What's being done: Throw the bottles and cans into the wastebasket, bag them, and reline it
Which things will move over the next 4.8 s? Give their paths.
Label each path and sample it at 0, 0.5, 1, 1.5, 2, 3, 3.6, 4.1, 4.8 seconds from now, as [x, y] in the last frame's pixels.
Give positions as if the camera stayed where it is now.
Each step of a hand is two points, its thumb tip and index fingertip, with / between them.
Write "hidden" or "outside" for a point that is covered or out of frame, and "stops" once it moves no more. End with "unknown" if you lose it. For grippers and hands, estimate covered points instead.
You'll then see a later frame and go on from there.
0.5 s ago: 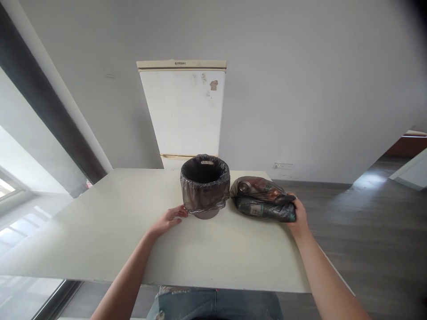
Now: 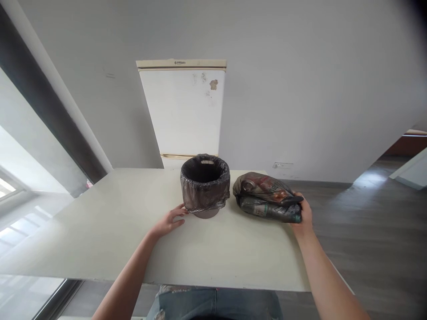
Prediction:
black plastic trash bag: [268, 198] [297, 208] [249, 242] [216, 246] [213, 240] [216, 240] [224, 240] [223, 242] [224, 237]
left hand: [185, 221]/[190, 215] [190, 223]/[195, 210] [184, 211]/[186, 211] [202, 219]/[205, 216] [201, 227]/[208, 206] [196, 211]/[192, 209] [198, 214]/[199, 217] [198, 212]/[200, 203] [190, 202]/[195, 204]
right hand: [296, 194]/[290, 194] [335, 190]/[331, 193] [261, 201]/[257, 209] [211, 218]/[204, 206] [227, 200]/[219, 198] [230, 209]/[231, 208] [242, 206]/[240, 205] [231, 211]/[230, 216] [250, 192]/[246, 201]

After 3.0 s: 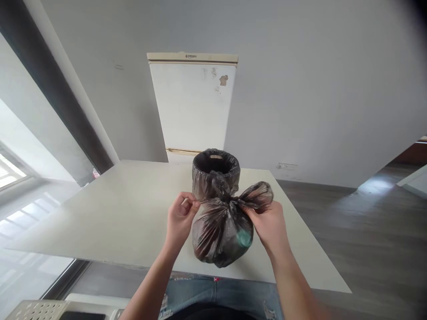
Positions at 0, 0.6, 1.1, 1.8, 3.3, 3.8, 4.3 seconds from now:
black plastic trash bag: [223, 231] [230, 231] [229, 234] [230, 228] [262, 217] [259, 220] [258, 223]
orange soda can: hidden hidden hidden hidden [246, 204] [250, 213] hidden
left hand: [203, 203]/[198, 202] [205, 206]/[205, 210] [205, 204]/[206, 196] [197, 195]/[201, 197] [232, 222]/[226, 231] [202, 216]/[213, 201] [241, 218]/[244, 218]
right hand: [237, 203]/[237, 202] [248, 201]/[246, 200] [237, 205]/[235, 210] [257, 188]/[252, 196] [313, 150]/[301, 155] [330, 179]/[309, 178] unknown

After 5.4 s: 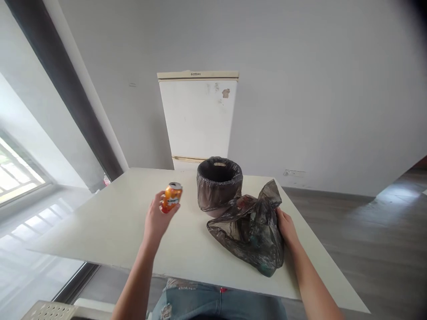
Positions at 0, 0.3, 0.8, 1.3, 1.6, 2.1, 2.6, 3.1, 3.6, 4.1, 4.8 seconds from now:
black plastic trash bag: [252, 231] [252, 232] [252, 232] [254, 236] [255, 237] [249, 237] [252, 241] [254, 241] [246, 243] stops
orange soda can: [171, 197] [151, 201] stops
clear bottle with teal cap: hidden hidden hidden hidden hidden hidden hidden [246, 235] [144, 207] [131, 199] [133, 193]
left hand: [178, 206]/[167, 194] [159, 205]/[148, 201] [161, 205]/[146, 198] [207, 218]/[211, 214] [243, 238]/[251, 237] [231, 236]/[232, 234] [244, 261]/[241, 247] [239, 239]/[239, 231] [112, 211]/[111, 196] [129, 190]/[120, 184] [144, 202]/[128, 199]
right hand: [275, 206]/[269, 213] [275, 206]/[270, 215] [275, 208]/[271, 216] [278, 207]/[277, 221] [273, 208]/[274, 222] [273, 207]/[274, 222] [275, 206]/[274, 222] [275, 206]/[273, 221] [274, 207]/[277, 223] stops

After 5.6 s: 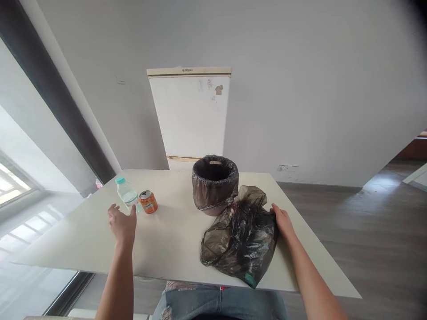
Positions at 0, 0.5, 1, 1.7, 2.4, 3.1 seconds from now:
orange soda can: hidden hidden hidden hidden [200, 212] [140, 225]
left hand: [134, 204]/[117, 202] [231, 241]/[239, 240] [236, 223]/[245, 225] unknown
right hand: [271, 204]/[272, 216] [267, 206]/[274, 216] [266, 206]/[275, 216] [265, 206]/[275, 216] stops

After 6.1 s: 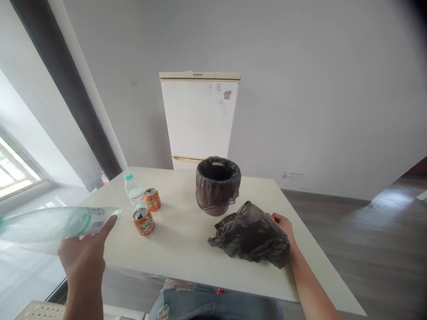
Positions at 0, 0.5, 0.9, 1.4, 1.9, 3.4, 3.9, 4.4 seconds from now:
black plastic trash bag: hidden [244, 250] [247, 265] [248, 266] [251, 259] [279, 282] [296, 225] [280, 224]
clear bottle with teal cap: [57, 227] [114, 211] stops
left hand: [117, 214]/[100, 215] [130, 218]/[116, 220] [118, 226]/[105, 223] [151, 223]/[136, 224] [182, 233]/[182, 236] [207, 282]/[205, 279] [225, 183]/[231, 183] [215, 246]/[223, 247]

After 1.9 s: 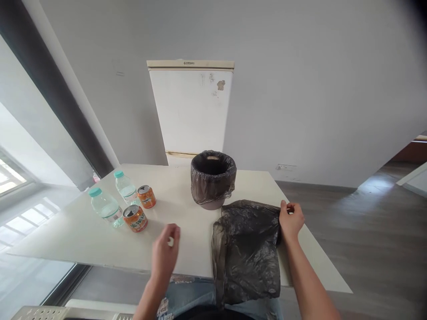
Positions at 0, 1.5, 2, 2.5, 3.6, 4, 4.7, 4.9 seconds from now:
black plastic trash bag: [247, 250] [274, 271] [290, 216] [275, 216] [258, 233] [255, 234] [251, 234] [251, 234]
left hand: [178, 230]/[178, 233] [204, 276]/[202, 273] [219, 177]/[226, 177] [211, 240]/[220, 241] [214, 210]/[210, 203] [258, 244]/[250, 218] [252, 239]/[244, 216] [252, 240]/[245, 217]

